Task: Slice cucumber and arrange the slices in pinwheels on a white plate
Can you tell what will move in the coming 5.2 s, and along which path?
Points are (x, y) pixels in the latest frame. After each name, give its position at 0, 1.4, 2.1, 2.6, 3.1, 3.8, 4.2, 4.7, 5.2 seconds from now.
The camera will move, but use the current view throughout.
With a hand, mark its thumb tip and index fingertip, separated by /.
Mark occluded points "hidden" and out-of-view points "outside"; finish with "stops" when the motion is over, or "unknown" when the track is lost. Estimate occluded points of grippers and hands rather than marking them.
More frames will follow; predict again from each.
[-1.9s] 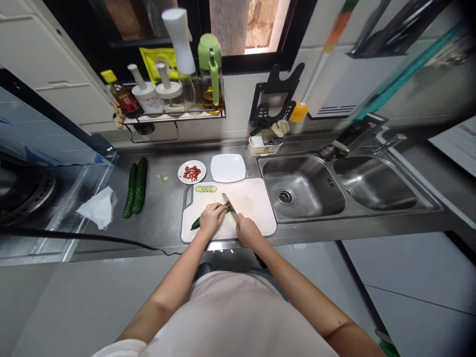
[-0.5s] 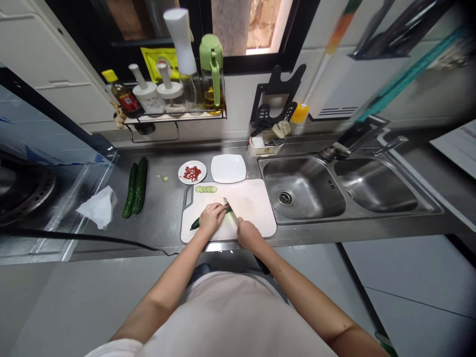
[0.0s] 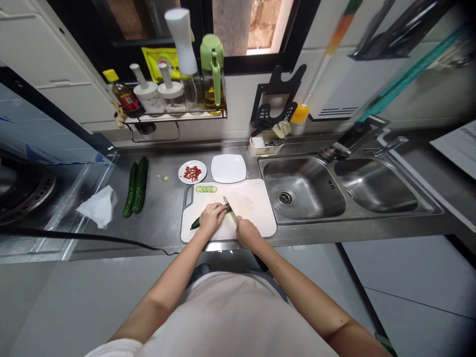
right hand: (240, 227)/(238, 225) (237, 223)/(234, 219) (238, 225)/(235, 223) (241, 229)/(236, 227) (237, 226)/(234, 223) (241, 230)/(237, 228) (235, 223)/(232, 218) (241, 233)/(237, 229) (234, 222)/(232, 217)

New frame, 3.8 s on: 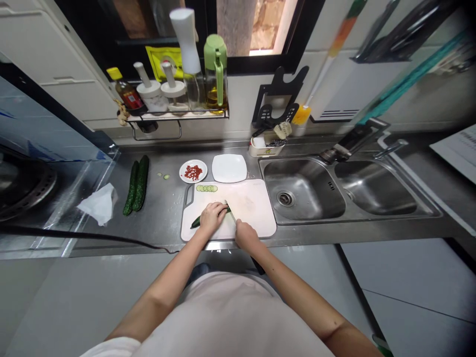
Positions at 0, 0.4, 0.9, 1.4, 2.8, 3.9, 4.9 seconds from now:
kitchen knife with black handle: (234, 219) (230, 211) (235, 220) (230, 211) (244, 221) (248, 221) (251, 220)
thin cucumber slice: hidden hidden hidden hidden hidden (230, 209) (218, 189)
left hand: (226, 209)/(228, 207) (226, 210)/(228, 207) (225, 210)/(227, 207) (225, 209)/(227, 207) (221, 209)/(222, 205) (227, 208)/(227, 208) (215, 187)/(216, 186)
right hand: (242, 230)/(237, 227) (236, 222)/(233, 218) (241, 233)/(238, 229) (235, 221)/(232, 216) (252, 227)/(248, 223) (255, 223)/(249, 215) (263, 227)/(255, 215)

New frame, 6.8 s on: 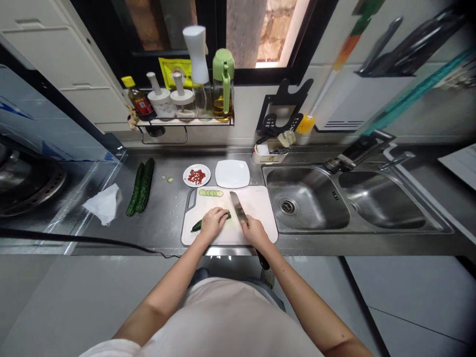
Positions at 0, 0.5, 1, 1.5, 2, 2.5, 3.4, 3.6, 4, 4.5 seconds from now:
kitchen knife with black handle: (242, 215) (234, 215) (234, 216) (237, 224) (235, 222) (233, 217) (236, 224) stops
right hand: (243, 220)/(243, 221) (239, 222)/(237, 221) (239, 225)/(237, 223) (243, 236)/(241, 234) (242, 232)/(240, 232) (239, 227)/(236, 225) (242, 233)/(239, 232) stops

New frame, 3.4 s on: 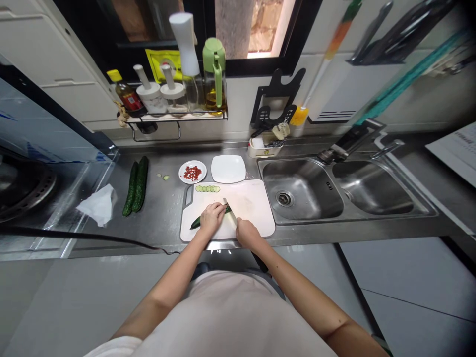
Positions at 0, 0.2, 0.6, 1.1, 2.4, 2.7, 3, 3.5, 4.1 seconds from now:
right hand: (240, 227)/(237, 226) (240, 227)/(237, 225) (239, 226)/(235, 224) (239, 227)/(236, 225) (238, 228)/(235, 226) (240, 231)/(237, 230) (237, 227)/(234, 224) (234, 222)/(232, 218) (243, 238)/(239, 235)

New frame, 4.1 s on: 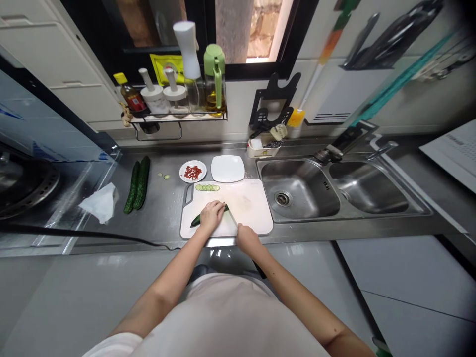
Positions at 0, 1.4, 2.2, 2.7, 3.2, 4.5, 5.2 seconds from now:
kitchen knife with black handle: (235, 222) (243, 218) (249, 216) (250, 215) (249, 215) (244, 208) (244, 211)
left hand: (224, 207)/(225, 206) (227, 206)/(227, 202) (221, 194)/(221, 194) (217, 186)/(219, 187) (217, 185)/(218, 185) (223, 215)/(219, 204) (223, 208)/(222, 203)
right hand: (242, 235)/(238, 232) (248, 225)/(245, 215) (256, 225)/(254, 215) (256, 225)/(254, 214) (254, 221)/(251, 212) (249, 216)/(247, 215) (248, 217)/(247, 217)

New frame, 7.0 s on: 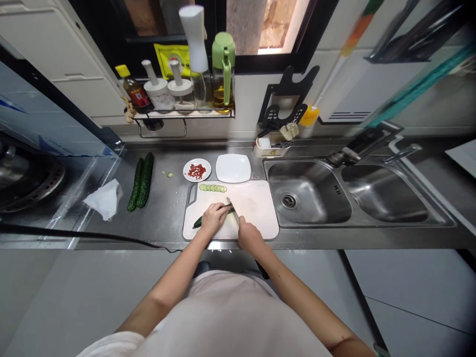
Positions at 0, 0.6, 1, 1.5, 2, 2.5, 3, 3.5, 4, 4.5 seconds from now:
right hand: (245, 231)/(239, 225) (242, 228)/(238, 223) (243, 229)/(239, 224) (240, 224)/(236, 219) (242, 230)/(238, 225) (240, 226)/(236, 221) (240, 228)/(236, 222) (239, 225)/(235, 219) (244, 236)/(240, 228) (237, 222)/(234, 215)

